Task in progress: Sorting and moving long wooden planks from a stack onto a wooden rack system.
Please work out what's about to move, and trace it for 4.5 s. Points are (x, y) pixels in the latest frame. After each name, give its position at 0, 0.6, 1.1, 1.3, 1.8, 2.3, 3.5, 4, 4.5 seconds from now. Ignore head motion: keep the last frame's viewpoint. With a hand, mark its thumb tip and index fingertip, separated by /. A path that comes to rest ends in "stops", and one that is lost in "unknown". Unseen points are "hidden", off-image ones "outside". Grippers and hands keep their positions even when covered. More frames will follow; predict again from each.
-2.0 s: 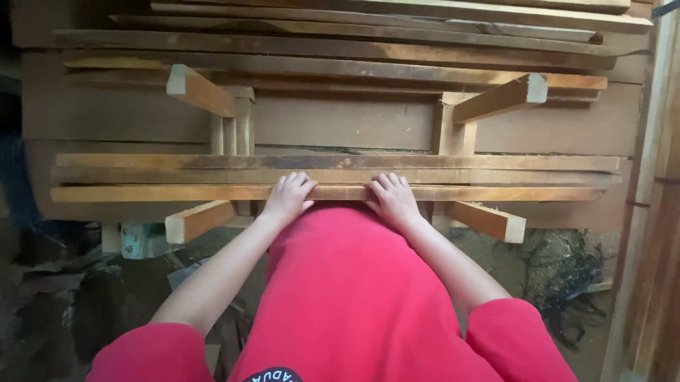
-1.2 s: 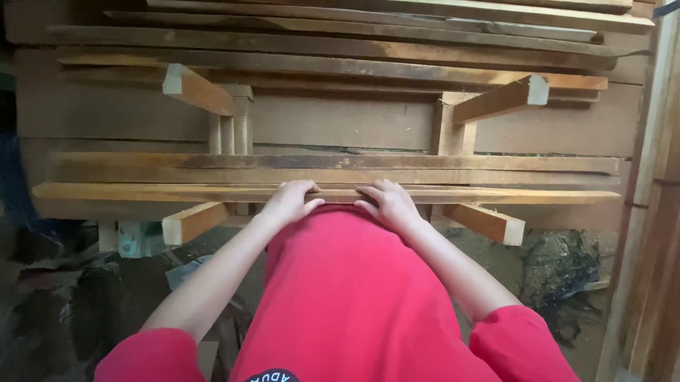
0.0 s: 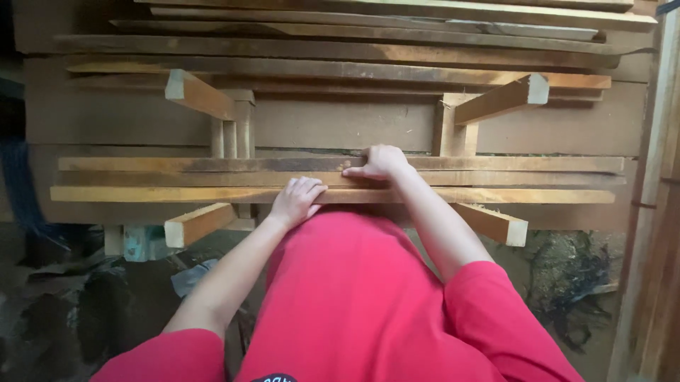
dark-stained plank with orange end: (338, 70) (338, 70) (338, 70) (333, 78) (348, 20) (323, 117) (340, 146) (339, 169) (336, 190)
left hand: (318, 206)/(323, 189) (331, 192)/(320, 158) (300, 103)/(294, 78) (291, 98)/(284, 69) (284, 38)/(277, 3) (290, 129)/(293, 109) (307, 176)/(295, 142) (308, 187)/(298, 159) (301, 192)/(294, 177)
right hand: (346, 176)/(364, 168) (341, 182)/(364, 167) (377, 106)/(387, 85) (380, 98)/(385, 70) (411, 43)/(427, 5) (398, 136)/(398, 114) (369, 153)/(382, 144) (367, 179)/(375, 161) (365, 194)/(370, 181)

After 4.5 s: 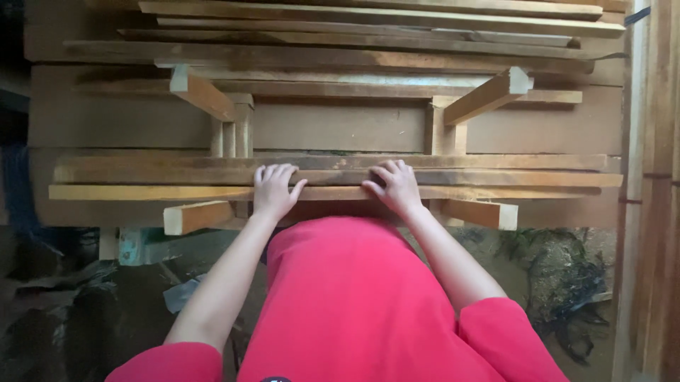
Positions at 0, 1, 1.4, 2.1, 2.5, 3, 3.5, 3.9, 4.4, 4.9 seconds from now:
brown wooden plank: (328, 89) (328, 89) (328, 89) (328, 89) (328, 89) (330, 90) (341, 13) (346, 106) (337, 128) (337, 137)
left hand: (304, 183)/(297, 168) (311, 203)/(302, 166) (315, 202)/(303, 167) (321, 190)/(303, 157) (311, 146)/(302, 141) (286, 111)/(282, 90) (270, 32)/(267, 0) (275, 126)/(275, 102) (292, 142)/(293, 128) (307, 137)/(289, 139)
right hand: (366, 183)/(371, 170) (363, 157)/(372, 146) (348, 160)/(373, 162) (348, 155)/(371, 157) (356, 136)/(367, 140) (384, 109)/(384, 87) (419, 41)/(422, 8) (404, 125)/(404, 102) (387, 140)/(384, 128) (356, 141)/(376, 147)

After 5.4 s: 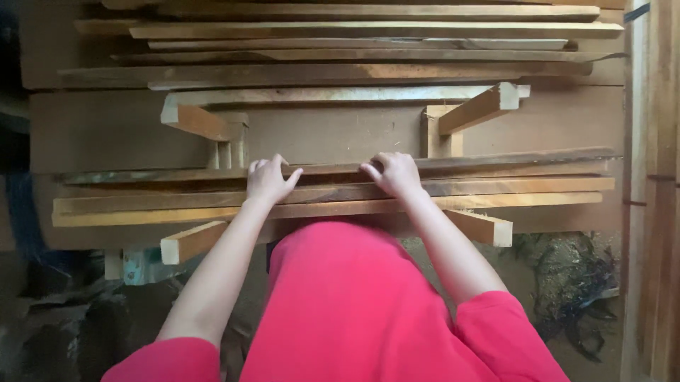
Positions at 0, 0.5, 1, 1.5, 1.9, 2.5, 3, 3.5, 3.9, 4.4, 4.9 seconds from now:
brown and orange tapered plank: (327, 73) (327, 73) (327, 73) (327, 73) (327, 73) (327, 73) (327, 73) (327, 73) (324, 70) (326, 58) (338, 136)
left hand: (298, 172)/(284, 167) (309, 194)/(293, 174) (311, 191)/(296, 173) (320, 215)/(310, 169) (324, 217)/(316, 169) (323, 217)/(316, 170) (326, 217)/(318, 167) (307, 128)/(301, 122) (286, 105)/(280, 79) (277, 83)/(270, 57) (256, 146)/(259, 124)
right hand: (366, 168)/(373, 163) (363, 186)/(375, 170) (360, 188)/(370, 170) (360, 183)/(374, 171) (354, 184)/(376, 174) (356, 185)/(377, 174) (357, 184)/(380, 178) (374, 124)/(382, 118) (384, 101)/(388, 72) (400, 82)/(403, 61) (424, 147)/(425, 123)

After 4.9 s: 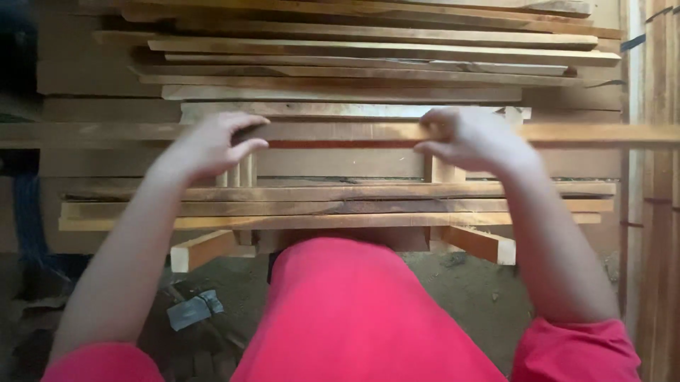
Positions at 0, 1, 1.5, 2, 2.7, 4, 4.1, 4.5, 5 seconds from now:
brown and orange tapered plank: (342, 134) (345, 156) (326, 168) (327, 173) (330, 189) (327, 217) (328, 215) (333, 205) (338, 207)
left hand: (261, 146)/(265, 125) (279, 167)/(281, 151) (301, 170)/(280, 161) (297, 173)/(279, 171) (296, 201)/(294, 184) (301, 228)/(298, 206) (301, 227)/(298, 205) (304, 220)/(301, 196) (310, 219)/(308, 202)
right hand: (423, 150)/(423, 128) (383, 163)/(379, 148) (365, 165)/(371, 162) (362, 172)/(378, 171) (370, 200)/(374, 183) (362, 223)/(367, 205) (363, 222)/(366, 204) (371, 217)/(372, 195) (373, 219)/(376, 199)

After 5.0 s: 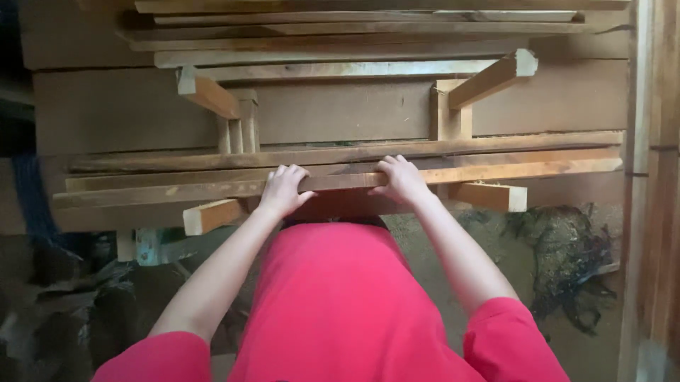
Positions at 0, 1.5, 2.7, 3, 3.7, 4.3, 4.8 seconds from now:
brown and orange tapered plank: (339, 181) (329, 190) (327, 197) (330, 192) (329, 199) stops
thin golden-orange plank: hidden hidden hidden hidden outside outside (348, 52)
left hand: (310, 195)/(307, 177) (304, 206)/(303, 182) (306, 211)/(308, 188) (306, 206)/(309, 184) (321, 56)/(316, 56) outside (310, 60)/(299, 57)
right hand: (375, 192)/(378, 172) (365, 200)/(365, 179) (341, 167)/(351, 149) (325, 166)/(357, 161) (351, 27)/(359, 33) outside (412, 69)/(411, 47)

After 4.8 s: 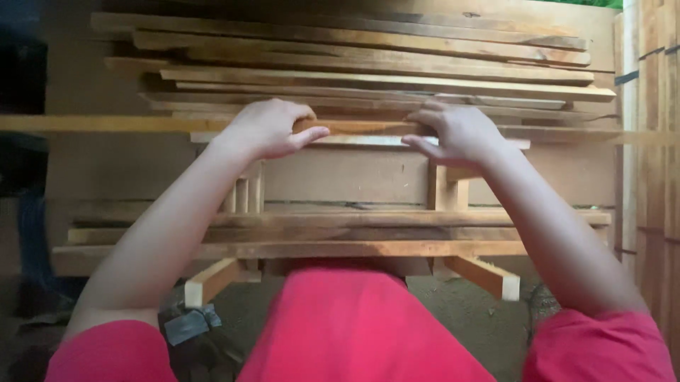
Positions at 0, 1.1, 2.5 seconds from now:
thin golden-orange plank: (356, 127) (342, 187) (338, 207)
left hand: (322, 132)/(312, 126) (313, 196)/(313, 184) (315, 205)/(308, 195)
right hand: (410, 141)/(410, 122) (369, 192)/(368, 181) (354, 206)/(367, 200)

